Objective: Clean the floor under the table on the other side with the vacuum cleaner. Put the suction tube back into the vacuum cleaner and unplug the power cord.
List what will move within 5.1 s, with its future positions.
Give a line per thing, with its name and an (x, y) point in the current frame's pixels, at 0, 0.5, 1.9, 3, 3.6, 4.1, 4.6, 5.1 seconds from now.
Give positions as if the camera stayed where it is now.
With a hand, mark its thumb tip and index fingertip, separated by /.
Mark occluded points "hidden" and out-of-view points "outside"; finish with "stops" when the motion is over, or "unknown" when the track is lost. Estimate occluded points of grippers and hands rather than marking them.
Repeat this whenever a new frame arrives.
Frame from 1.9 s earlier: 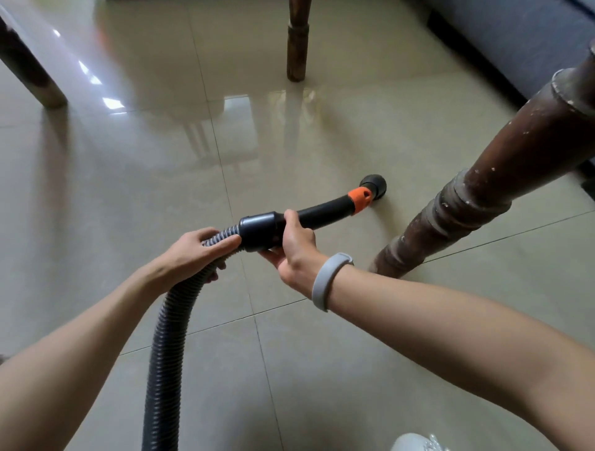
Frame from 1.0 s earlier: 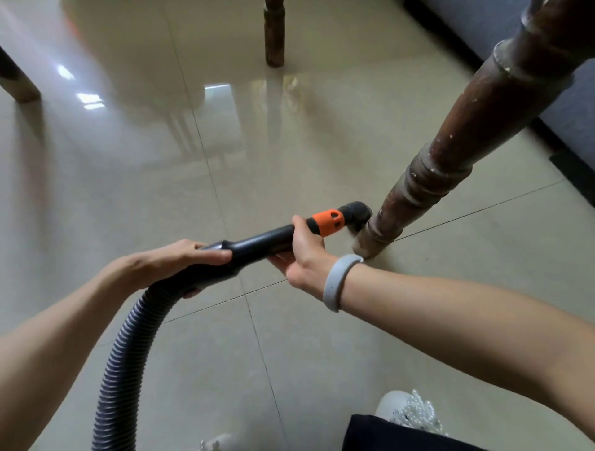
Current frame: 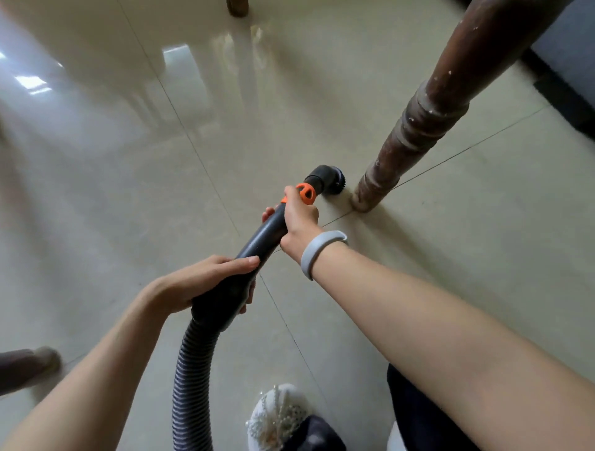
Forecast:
vacuum hose with black and orange nozzle: (251, 256) (319, 304) (446, 283) (234, 405) (122, 434) outside hidden hidden
left hand: (266, 266)/(255, 290) (327, 331)/(307, 336) (455, 289)/(431, 306) (236, 413)/outside (112, 446)/outside outside unknown
right hand: (281, 195)/(284, 204) (348, 245)/(351, 257) (484, 246)/(486, 254) (228, 316)/(236, 341) (76, 376)/(101, 376) outside unknown

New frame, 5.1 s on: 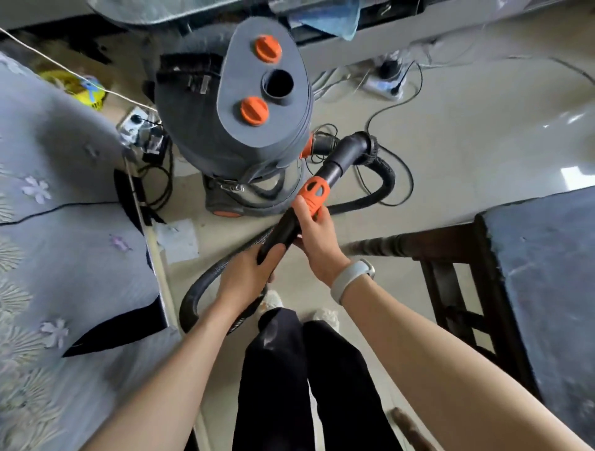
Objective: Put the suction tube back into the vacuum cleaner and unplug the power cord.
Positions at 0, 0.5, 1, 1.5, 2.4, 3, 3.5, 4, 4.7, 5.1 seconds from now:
vacuum hose with black and orange nozzle: (282, 234) (197, 129) (164, 66) (178, 58) (196, 43) (189, 17) (212, 7) (214, 9) outside outside
left hand: (278, 243)/(272, 266) (191, 139)/(190, 172) (152, 69)/(161, 111) (174, 70)/(172, 96) (197, 49)/(195, 78) (154, 64)/(145, 47) (160, 37)/(149, 22) (157, 79)/(151, 72) (157, 64)/(151, 43) (156, 55)/(143, 56)
right hand: (291, 200)/(290, 205) (270, 128)/(274, 130) (273, 125)/(259, 114) (271, 49)/(276, 40) (233, 50)/outside (245, 1)/outside (219, 4)/outside (228, 11)/outside (267, 24)/(296, 18) (272, 17)/(304, 13)

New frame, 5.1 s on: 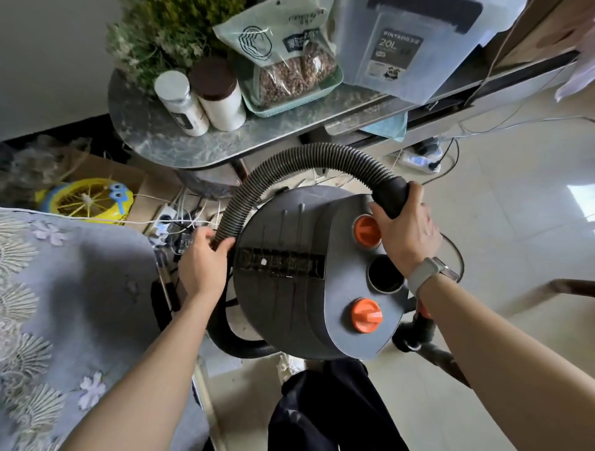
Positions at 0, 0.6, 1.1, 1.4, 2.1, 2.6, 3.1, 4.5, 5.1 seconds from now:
vacuum hose with black and orange nozzle: (316, 154) (317, 158) (331, 171) (352, 173) (337, 163) (342, 173) (361, 184) (397, 215) (432, 174)
left hand: (230, 233)/(213, 232) (227, 250)/(222, 229) (233, 231)/(227, 219) (252, 224)/(238, 205) (223, 254)/(210, 242) (226, 247)/(215, 238) (237, 245)/(226, 237) (382, 302)/(362, 264) (460, 257)/(445, 213)
right hand: (373, 201)/(406, 189) (369, 207)/(403, 191) (391, 212)/(418, 204) (420, 220)/(444, 220) (408, 250)/(431, 253) (413, 249)/(432, 242) (408, 268)/(416, 263) (441, 301)/(436, 284) (523, 279)/(509, 254)

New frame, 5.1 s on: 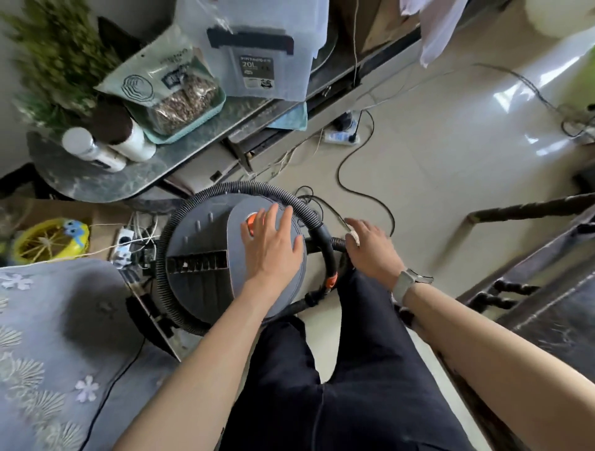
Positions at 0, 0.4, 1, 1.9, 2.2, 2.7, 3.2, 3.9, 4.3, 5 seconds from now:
black power cord with plug: (358, 192) (358, 192) (358, 192) (358, 192) (358, 192) (348, 171) (350, 161) (373, 97) (409, 114) (388, 167)
left hand: (296, 233)/(285, 204) (348, 154)/(329, 137) (354, 132)/(335, 119) (367, 135)/(352, 135) (351, 146)/(337, 140) (354, 152)/(341, 143) (353, 150)/(340, 143) (380, 109)/(375, 105) (388, 107)/(394, 99) (386, 188)/(405, 178)
right hand: (349, 235)/(346, 218) (392, 150)/(381, 139) (403, 121)/(390, 114) (378, 108)/(370, 110) (354, 133)/(352, 131) (347, 143)/(350, 143) (345, 130)/(351, 130) (348, 98)/(351, 99) (409, 113)/(387, 131) (338, 134)/(352, 140)

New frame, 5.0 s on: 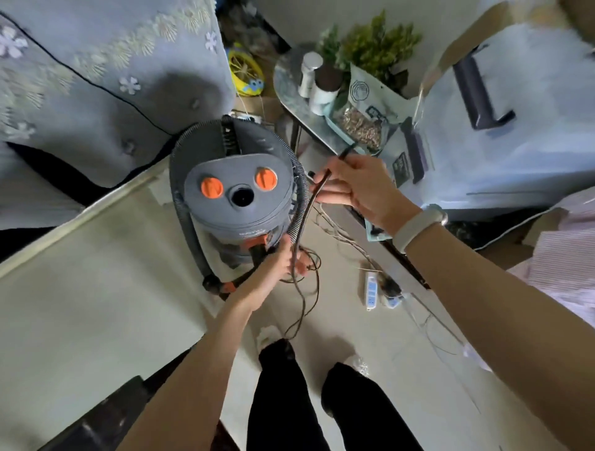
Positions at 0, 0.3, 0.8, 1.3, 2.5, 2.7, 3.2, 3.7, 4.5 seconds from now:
black power cord with plug: (307, 209) (255, 198) (232, 88) (232, 62) (157, 30) (148, 71) (136, 17) (258, 115) (295, 132)
left hand: (295, 232)/(312, 264) (229, 225)/(235, 237) (198, 158)/(209, 171) (157, 164)/(173, 164) (223, 136)/(233, 138) (164, 159)/(176, 161) (102, 150)/(115, 151) (168, 179)/(173, 181) (219, 142)/(208, 130)
right hand: (327, 166)/(322, 173) (316, 177)/(314, 177) (275, 108)/(282, 133) (274, 99)/(282, 113) (173, 44)/(175, 50) (182, 67)/(181, 76) (233, 63)/(242, 82) (317, 170)/(316, 178) (318, 158)/(323, 162)

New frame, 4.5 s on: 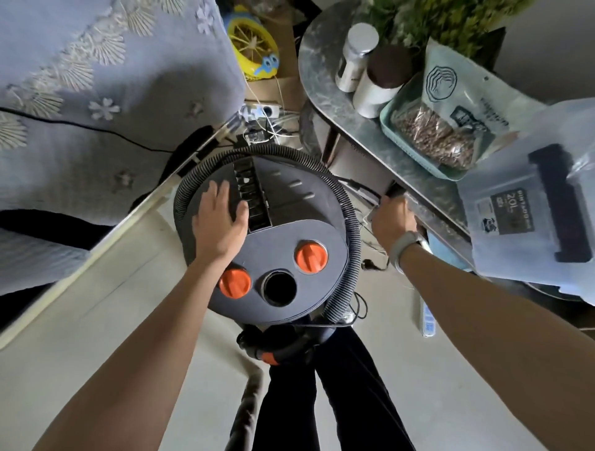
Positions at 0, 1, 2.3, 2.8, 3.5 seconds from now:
vacuum hose with black and orange nozzle: (330, 181) (330, 181) (330, 181) (330, 181) (285, 126)
grey canister vacuum cleaner: (270, 237) (265, 233) (266, 234) (270, 236) (231, 186)
black power cord with plug: (358, 186) (376, 252) (345, 300) (341, 322) hidden
left hand: (239, 201)/(221, 180) (320, 208)/(309, 198) (320, 253)/(311, 224) (273, 287)/(219, 259) (197, 217)/(162, 181)
right hand: (385, 204)/(391, 205) (388, 275)/(387, 282) (342, 280)/(337, 283) (299, 264)/(326, 214) (235, 230)/(274, 181)

